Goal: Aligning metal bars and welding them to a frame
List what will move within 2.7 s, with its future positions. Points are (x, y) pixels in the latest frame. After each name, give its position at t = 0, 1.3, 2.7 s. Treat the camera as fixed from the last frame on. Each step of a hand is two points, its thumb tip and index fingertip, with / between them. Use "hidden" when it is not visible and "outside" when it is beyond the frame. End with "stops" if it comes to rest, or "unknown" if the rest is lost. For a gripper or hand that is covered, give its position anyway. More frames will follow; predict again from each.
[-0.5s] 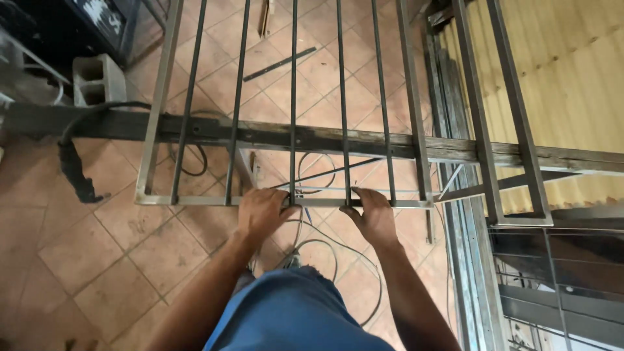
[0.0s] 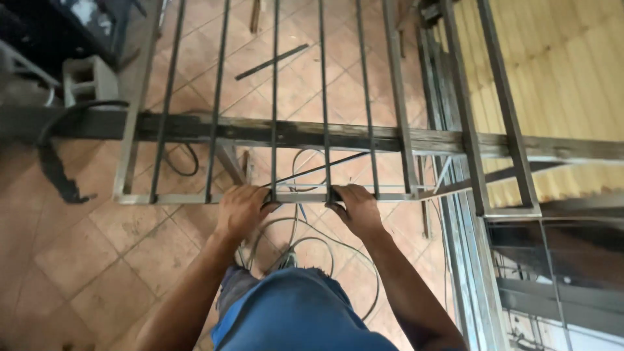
thin dark metal bar: (275, 99) (270, 114) (270, 114)
thin dark metal bar: (325, 99) (328, 128) (308, 99)
thin dark metal bar: (368, 99) (370, 130) (343, 93)
left hand: (276, 207)/(268, 193) (329, 208)/(320, 194) (234, 225)/(235, 219)
right hand: (328, 206)/(332, 187) (372, 200)/(379, 197) (291, 176)/(291, 176)

